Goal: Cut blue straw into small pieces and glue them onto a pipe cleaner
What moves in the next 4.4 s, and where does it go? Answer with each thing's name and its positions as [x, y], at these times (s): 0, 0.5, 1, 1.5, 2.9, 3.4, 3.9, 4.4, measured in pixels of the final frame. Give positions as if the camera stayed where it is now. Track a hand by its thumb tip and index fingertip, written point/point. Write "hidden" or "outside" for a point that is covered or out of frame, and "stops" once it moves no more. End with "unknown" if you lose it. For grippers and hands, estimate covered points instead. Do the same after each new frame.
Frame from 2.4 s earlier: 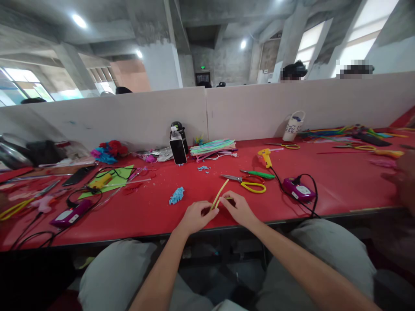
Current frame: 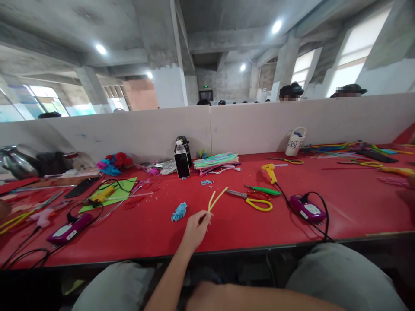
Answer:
yellow pipe cleaner: [209, 210] [212, 212] [214, 223] [214, 227] [213, 229] [215, 231] [215, 232] [221, 232]
left hand: [210, 213]/[213, 219] [212, 214]/[214, 224] [216, 216]/[212, 229] [216, 216]/[214, 229] [216, 218]/[214, 228] [216, 217]/[215, 229] [217, 218]/[215, 229] [218, 223]/[213, 235]
right hand: [196, 276]/[192, 273] [229, 220]/[227, 214] [222, 218]/[222, 217] [219, 224]/[219, 226] [217, 224]/[221, 230] [218, 219]/[222, 225] [218, 220]/[223, 224] [223, 216]/[228, 221]

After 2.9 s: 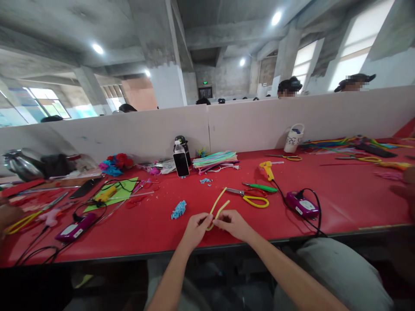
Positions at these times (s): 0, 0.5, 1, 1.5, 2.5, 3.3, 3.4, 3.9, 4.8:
yellow pipe cleaner: [211, 226] [212, 228] [213, 229] [218, 229] [217, 225] [214, 211] [215, 213] [215, 218] [210, 224]
left hand: [213, 215]/[212, 225] [214, 215]/[213, 226] [214, 216]/[213, 226] [216, 220]/[211, 231] [216, 221]/[211, 232] [214, 218]/[214, 211] [215, 219]/[215, 213] [214, 218]/[216, 217] [201, 210]/[205, 211]
right hand: [214, 221]/[218, 227] [215, 217]/[220, 222] [215, 218]/[220, 221] [220, 214]/[225, 218] [219, 229]/[219, 225] [215, 220]/[218, 223] [216, 220]/[219, 222] [219, 215]/[221, 217] [215, 224]/[216, 231]

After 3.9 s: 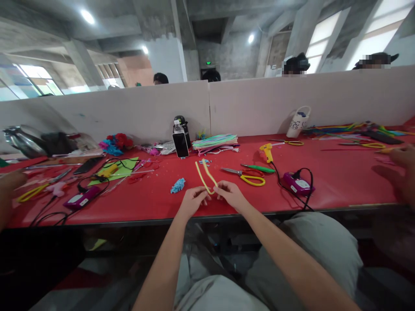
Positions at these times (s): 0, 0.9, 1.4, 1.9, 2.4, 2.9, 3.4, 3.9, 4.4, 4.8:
yellow pipe cleaner: [211, 192] [205, 196] [205, 198] [212, 192] [211, 189] [210, 188] [217, 181] [224, 174] stops
left hand: [209, 192]/[211, 192] [197, 184]/[201, 185] [199, 183]/[198, 187] [199, 182]/[197, 185] [199, 182]/[196, 184] [200, 184]/[198, 184] [198, 183]/[195, 183] [203, 186]/[200, 187] [202, 187]/[200, 186] [198, 187]/[199, 184]
right hand: [214, 188]/[216, 190] [210, 197]/[211, 203] [210, 198]/[212, 204] [206, 199]/[209, 186] [210, 194]/[211, 189] [213, 196]/[211, 190] [218, 185]/[216, 176] [229, 173]/[228, 173] stops

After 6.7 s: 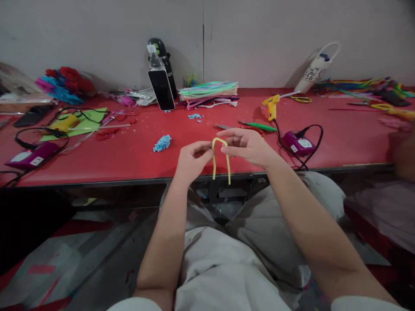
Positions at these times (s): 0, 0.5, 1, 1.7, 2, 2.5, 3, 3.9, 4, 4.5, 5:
yellow pipe cleaner: [219, 140] [217, 143] [215, 147] [219, 160] [235, 172] [244, 183] [226, 176] [205, 152] [201, 152] [209, 165] [214, 164]
left hand: [216, 152]/[215, 146] [214, 147]/[214, 147] [212, 151]/[214, 149] [212, 168]/[212, 177] [229, 164]/[228, 168] [238, 161]/[236, 163] [222, 153]/[224, 156] [202, 140]/[203, 143] [197, 138]/[198, 140] [206, 149]/[206, 154] [218, 158]/[217, 165]
right hand: [223, 150]/[217, 137] [222, 146]/[222, 157] [224, 141]/[227, 156] [242, 138]/[246, 145] [236, 129]/[246, 139] [234, 128]/[235, 139] [221, 151]/[220, 153] [214, 156]/[208, 141] [213, 162]/[208, 155] [220, 169]/[220, 170] [217, 164]/[220, 164]

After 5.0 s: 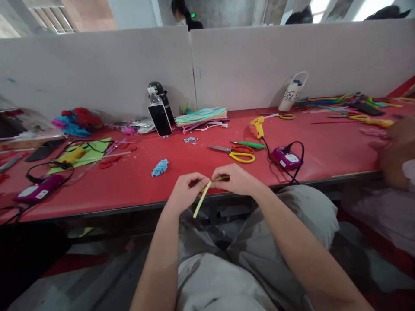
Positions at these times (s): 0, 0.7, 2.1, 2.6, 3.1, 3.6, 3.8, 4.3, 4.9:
yellow pipe cleaner: [208, 186] [207, 172] [205, 172] [203, 170] [203, 170] [203, 170] [204, 169] [205, 171] [204, 168]
left hand: [211, 181]/[211, 186] [204, 173]/[209, 174] [199, 170]/[198, 168] [201, 173]/[199, 166] [202, 178]/[202, 170] [201, 177]/[202, 171] [200, 176]/[202, 171] [198, 174]/[200, 174] [197, 167]/[193, 160]
right hand: [210, 186]/[214, 185] [213, 174]/[211, 177] [207, 179]/[203, 169] [211, 175]/[206, 171] [210, 175]/[206, 174] [210, 174]/[206, 175] [209, 174]/[206, 175] [210, 174]/[208, 176] [208, 174]/[204, 175]

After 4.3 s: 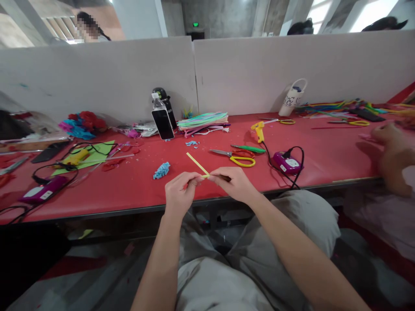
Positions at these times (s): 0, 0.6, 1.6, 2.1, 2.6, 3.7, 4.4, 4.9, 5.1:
yellow pipe cleaner: [206, 175] [205, 171] [211, 178] [206, 177] [203, 180] [199, 170] stops
left hand: [199, 177]/[202, 178] [198, 170]/[195, 163] [211, 184]/[213, 178] [202, 180]/[206, 179] [198, 179]/[200, 174] [203, 177]/[204, 179] [201, 173]/[201, 181] [200, 174]/[201, 178] [197, 173]/[200, 176]
right hand: [211, 178]/[209, 180] [209, 178]/[205, 178] [213, 172]/[213, 175] [216, 172]/[214, 169] [206, 185]/[209, 189] [205, 182]/[204, 183] [206, 183]/[207, 187] stops

